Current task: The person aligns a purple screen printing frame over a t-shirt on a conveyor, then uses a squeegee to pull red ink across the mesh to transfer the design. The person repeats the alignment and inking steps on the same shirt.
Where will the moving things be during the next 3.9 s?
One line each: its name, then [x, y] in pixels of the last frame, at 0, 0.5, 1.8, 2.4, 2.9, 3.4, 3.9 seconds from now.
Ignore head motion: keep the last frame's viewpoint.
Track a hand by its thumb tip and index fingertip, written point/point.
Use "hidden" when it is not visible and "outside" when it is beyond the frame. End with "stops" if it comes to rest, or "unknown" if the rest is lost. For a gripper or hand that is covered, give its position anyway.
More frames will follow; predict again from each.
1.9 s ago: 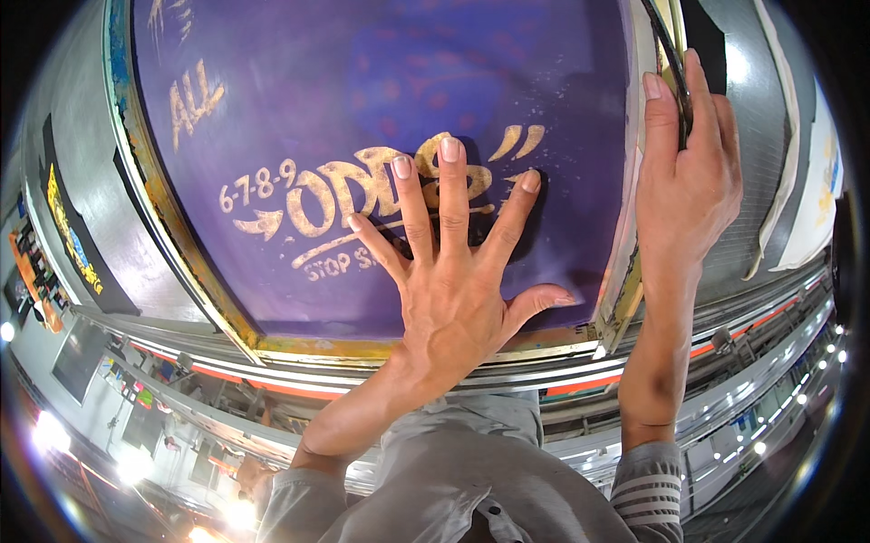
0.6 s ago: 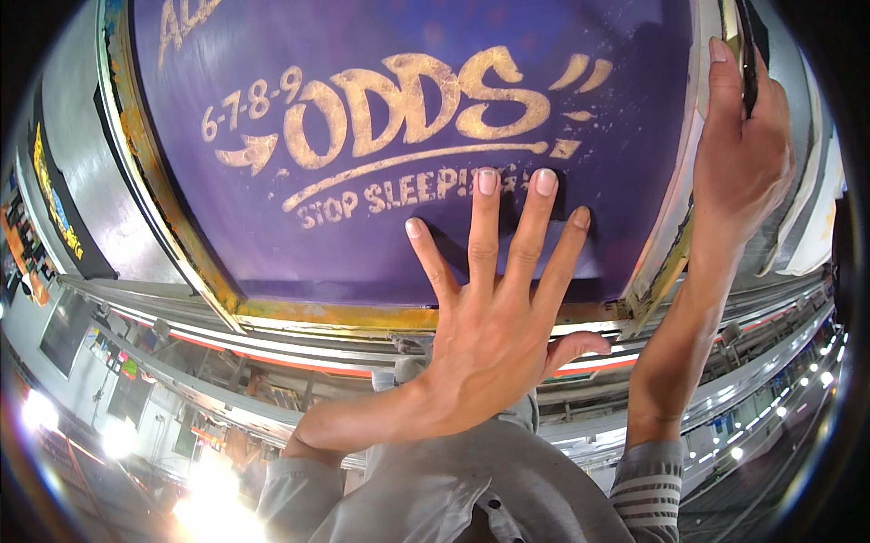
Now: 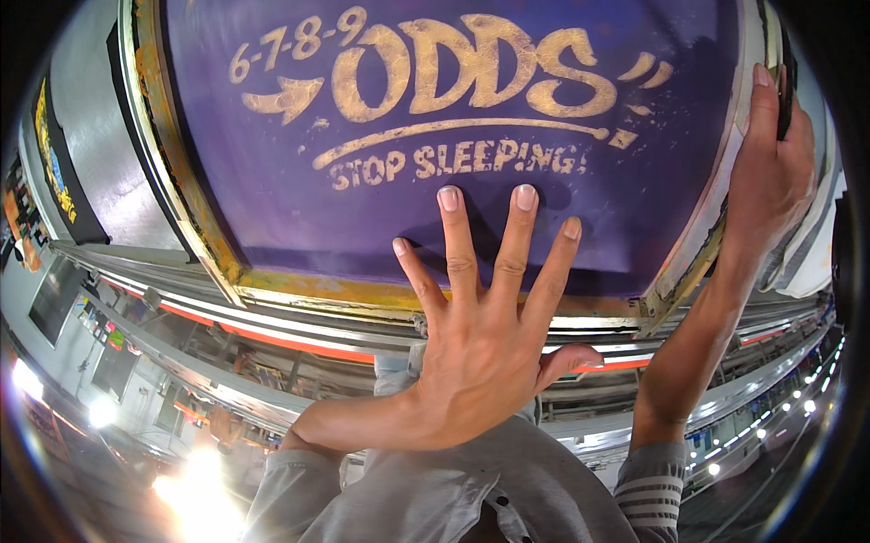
purple screen printing frame: [442, 27] outside outside outside outside outside outside
red-handled screwdriver: [784, 95] [772, 86] [724, 171] [723, 187] [731, 190] [742, 182] [730, 196]
right hand: [760, 77]/[770, 76] [759, 83]/[774, 81] [721, 144]/[755, 126] [721, 159]/[751, 141] [726, 159]/[752, 146] [730, 151]/[757, 141] [719, 173]/[744, 164]

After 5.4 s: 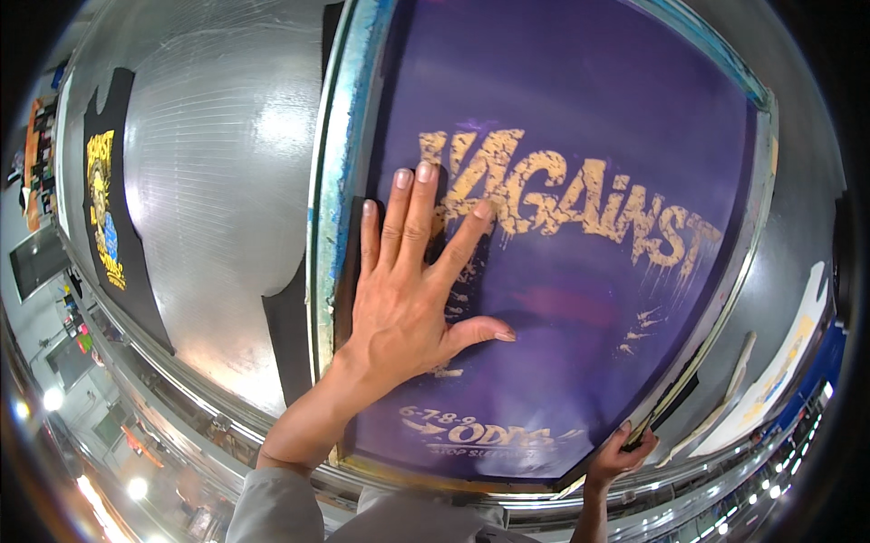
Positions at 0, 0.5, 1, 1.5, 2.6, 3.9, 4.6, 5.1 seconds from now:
red-handled screwdriver: [633, 440] [634, 442] [632, 443] [640, 440] [653, 429] [614, 427] stops
left hand: [516, 336]/[486, 206] [524, 354]/[514, 240] unknown
right hand: [630, 427]/[644, 428] [627, 428]/[642, 432] [629, 428]/[644, 430] [634, 422]/[650, 427] [644, 413]/[655, 416] [605, 424]/[630, 424] stops

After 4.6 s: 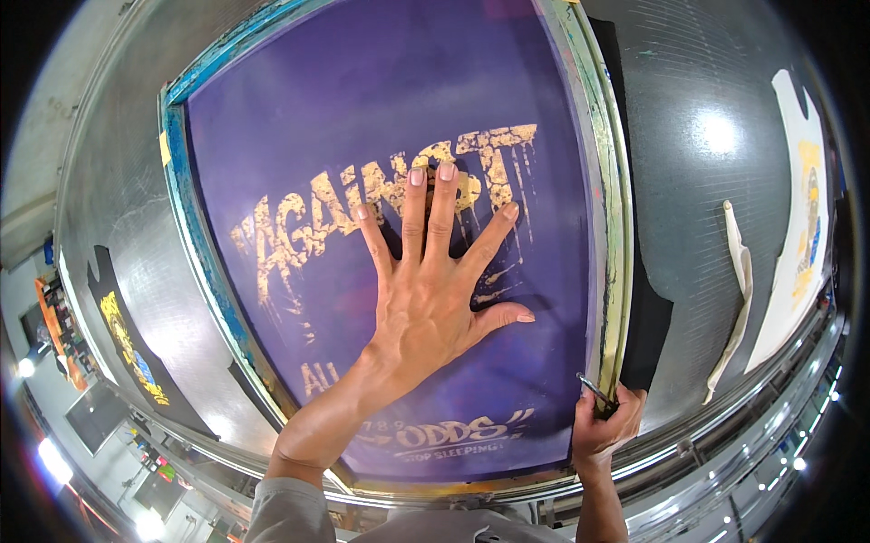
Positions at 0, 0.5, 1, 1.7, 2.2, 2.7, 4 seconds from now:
purple screen printing frame: [394, 258] [394, 254] [398, 248] [402, 252] [397, 326] [363, 436] [141, 399]
red-handled screwdriver: [598, 394] [597, 396] [593, 374] [599, 368] [618, 290] hidden hidden
left hand: [527, 315]/[505, 214] [524, 310]/[508, 213] [559, 274]/[521, 176] [586, 234]/[554, 130] [310, 448]/[298, 450] [319, 494]/[348, 474] [187, 480]/[181, 465]
right hand: [591, 391]/[616, 385] [590, 390]/[616, 385] [587, 385]/[616, 380] [595, 381]/[620, 379] [595, 342]/[623, 332] [640, 410]/[686, 392] [117, 379]/[113, 370]

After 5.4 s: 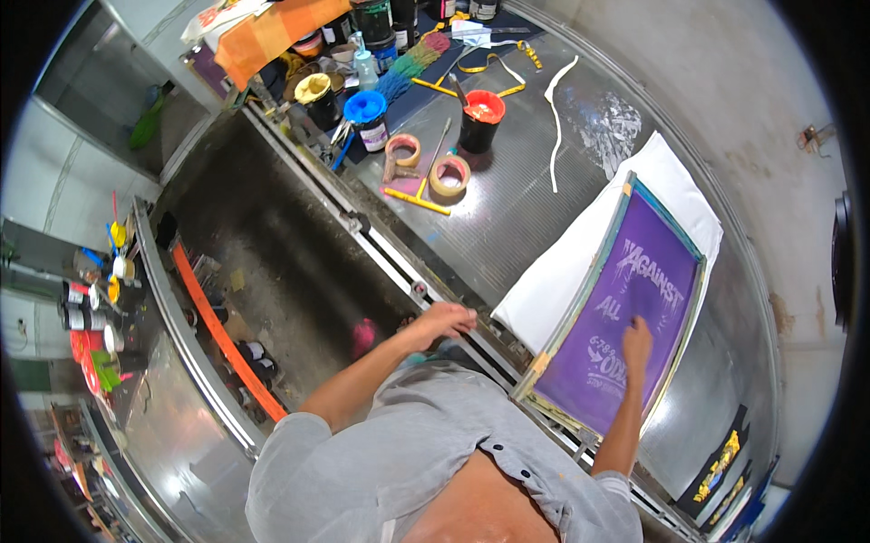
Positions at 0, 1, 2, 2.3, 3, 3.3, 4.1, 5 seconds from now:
black tub of red ink: [480, 122] [486, 123] [572, 323] [560, 337] [544, 360] [559, 362] [585, 374] [565, 373]
ink spatula with black handle: [459, 92] [495, 112] [599, 369] [594, 395] [591, 422] [633, 435] [606, 421] [620, 437]
left hand: [470, 311]/[471, 319] [471, 114]/[495, 125] [555, 285]/[561, 279] [533, 312]/[534, 293] [520, 343]/[517, 327] [537, 343]/[536, 327] [565, 359]/[563, 334] [541, 364]/[538, 331]
right hand: [629, 325]/[630, 316] [480, 117]/[491, 115] [607, 386]/[606, 384] [605, 413]/[597, 414] [606, 442]/[608, 430] [648, 449]/[648, 437] [619, 439]/[611, 430] [631, 455]/[630, 445]

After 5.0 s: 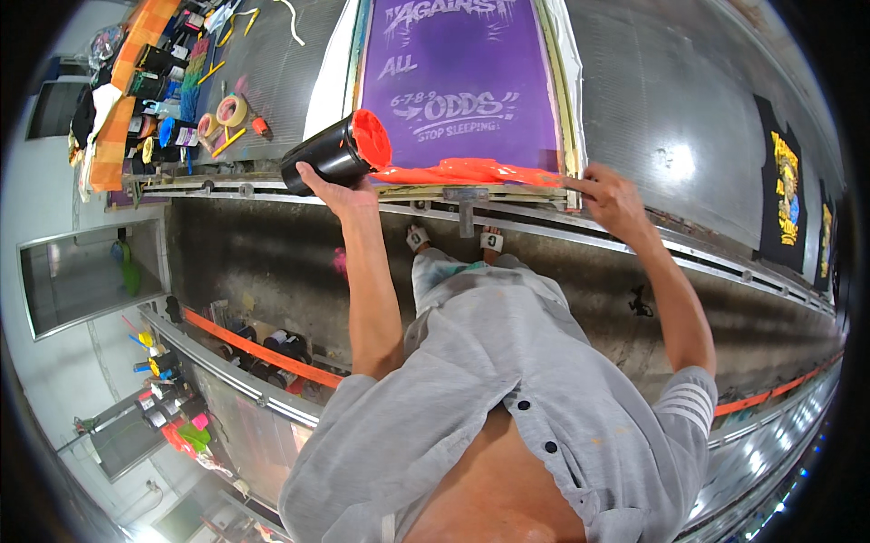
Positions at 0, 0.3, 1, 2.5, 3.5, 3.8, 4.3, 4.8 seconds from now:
black tub of red ink: [336, 153] [330, 151] [316, 159] [340, 136] [262, 103] [215, 96] [209, 107] [189, 91]
ink spatula with black handle: [541, 178] [572, 195] [581, 205] [578, 214] [234, 88] [216, 86] [204, 85] hidden
left hand: [296, 165]/[314, 145] [290, 161]/[308, 142] [281, 165]/[305, 146] [296, 149]/[319, 132] [248, 115]/[270, 100] [204, 113]/[212, 92] [219, 113]/[228, 97] [217, 129]/[220, 128]
right hand: [592, 195]/[573, 182] [612, 228]/[602, 209] [617, 231]/[613, 221] [609, 248]/[601, 256] [233, 66]/[248, 37] [293, 99]/[311, 88] [350, 175]/[366, 172] [296, 179]/[305, 175]

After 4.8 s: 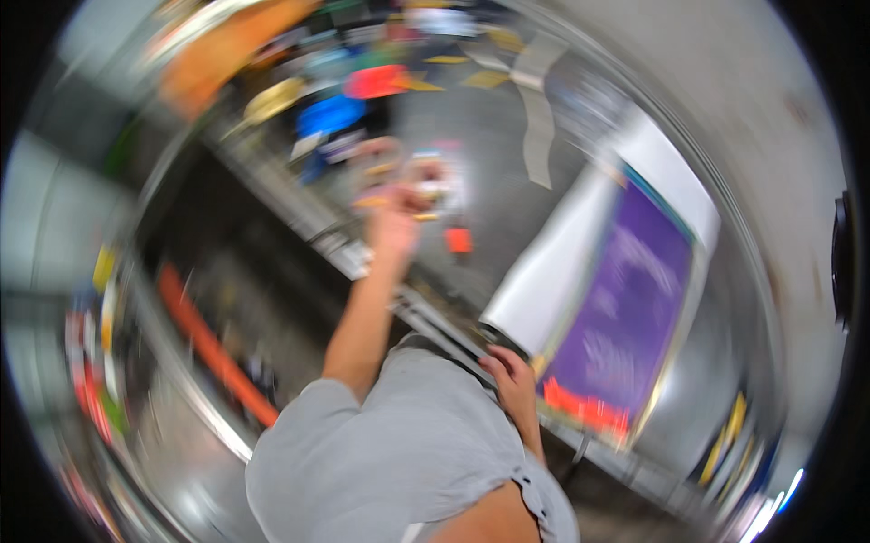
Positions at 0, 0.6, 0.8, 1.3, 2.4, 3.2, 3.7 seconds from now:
left hand: [393, 188]/[397, 190] [357, 370]/[345, 369] [322, 367]/[321, 365] [291, 356]/[295, 359] [135, 192]/[141, 194] [145, 236]/[150, 237] [117, 217]/[119, 222]
right hand: [491, 359]/[489, 350] [356, 349]/[353, 348] [331, 332]/[337, 323] [296, 275]/[311, 273] [199, 166]/[207, 168] [166, 168]/[170, 169] [245, 116]/[250, 118]

